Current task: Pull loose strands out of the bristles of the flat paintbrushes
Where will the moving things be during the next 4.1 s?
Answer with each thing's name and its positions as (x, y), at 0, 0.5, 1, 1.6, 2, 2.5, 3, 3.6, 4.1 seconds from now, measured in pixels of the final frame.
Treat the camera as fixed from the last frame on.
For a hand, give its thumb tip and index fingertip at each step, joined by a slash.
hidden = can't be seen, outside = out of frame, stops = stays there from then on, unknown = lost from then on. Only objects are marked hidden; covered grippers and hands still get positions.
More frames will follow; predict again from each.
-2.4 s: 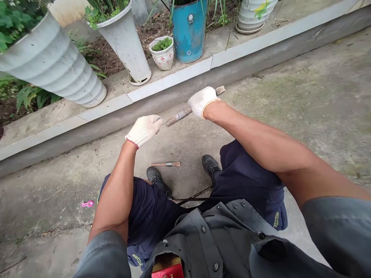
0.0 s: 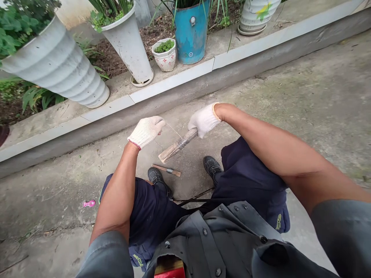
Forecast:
wooden stick wound with string: (187, 138) (179, 93) (192, 120) (176, 100) (193, 114) (181, 124) (189, 102) (183, 135) (187, 101)
left hand: (163, 123)/(161, 132) (175, 128)/(173, 135) (166, 126)/(167, 133) (171, 125)/(170, 131) (170, 130)/(168, 138) (169, 125)/(169, 132) (173, 130)/(171, 137) (168, 124)/(168, 130) (172, 128)/(172, 135)
right hand: (195, 135)/(197, 131) (186, 105)/(188, 102) (198, 125)/(198, 121) (185, 114)/(188, 110) (199, 118)/(198, 114) (191, 131)/(191, 126) (198, 109)/(197, 106) (193, 136)/(192, 132) (187, 109)/(191, 108)

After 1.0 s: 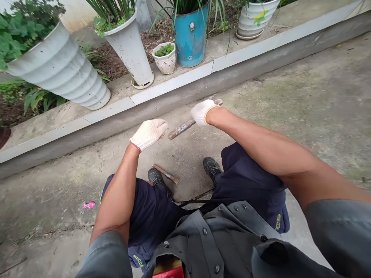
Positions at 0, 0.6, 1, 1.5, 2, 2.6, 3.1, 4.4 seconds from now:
wooden stick wound with string: (192, 121) (176, 101) (193, 115) (181, 125) (189, 103) (183, 135) (187, 102) (194, 124)
left hand: (167, 127)/(167, 133) (171, 126)/(171, 132) (171, 131)/(168, 138) (169, 126)/(169, 133) (174, 130)/(171, 138) (169, 125)/(168, 131) (173, 129)/(172, 135) (166, 127)/(164, 135)
right hand: (198, 126)/(197, 122) (185, 115)/(188, 111) (199, 119)/(198, 115) (191, 132)/(191, 127) (198, 111)/(197, 107) (193, 137)/(192, 133) (188, 110)/(191, 109) (200, 125)/(200, 123)

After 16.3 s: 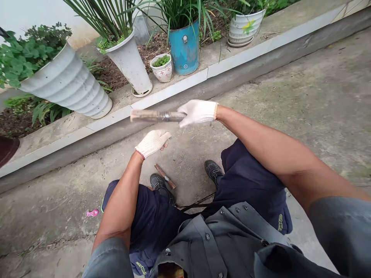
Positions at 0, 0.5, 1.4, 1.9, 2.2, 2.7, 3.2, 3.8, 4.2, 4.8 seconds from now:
wooden stick wound with string: (173, 117) (179, 117) (189, 119) (175, 123) (183, 111) (182, 138) (190, 120) (177, 113) (187, 117) (178, 113)

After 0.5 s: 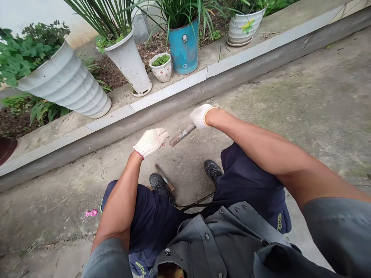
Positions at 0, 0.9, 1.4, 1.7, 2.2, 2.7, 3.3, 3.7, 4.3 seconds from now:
wooden stick wound with string: (179, 117) (188, 118) (175, 123) (183, 111) (182, 138) (190, 120) (177, 113) (186, 117) (178, 113)
left hand: (169, 135)/(166, 143) (169, 136)/(167, 144) (169, 135)/(167, 141) (171, 136)/(167, 145) (172, 135)/(169, 142) (168, 135)/(167, 141) (175, 135)/(173, 144) (172, 137)/(171, 145) (174, 135)/(174, 142)

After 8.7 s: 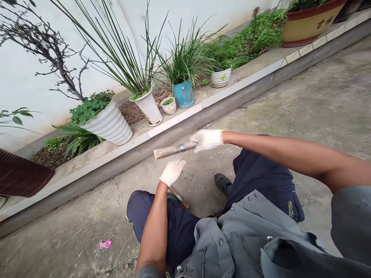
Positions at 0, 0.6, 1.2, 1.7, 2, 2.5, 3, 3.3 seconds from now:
wooden stick wound with string: (185, 146) (203, 177) (196, 150) (196, 170) (186, 136) (200, 177) (190, 140) (202, 169)
right hand: (196, 152)/(196, 148) (219, 171)/(215, 170) (206, 150)/(203, 150) (209, 170)/(208, 166) (194, 141)/(194, 137) (216, 175)/(213, 170) (201, 145)/(198, 142) (217, 162)/(214, 162)

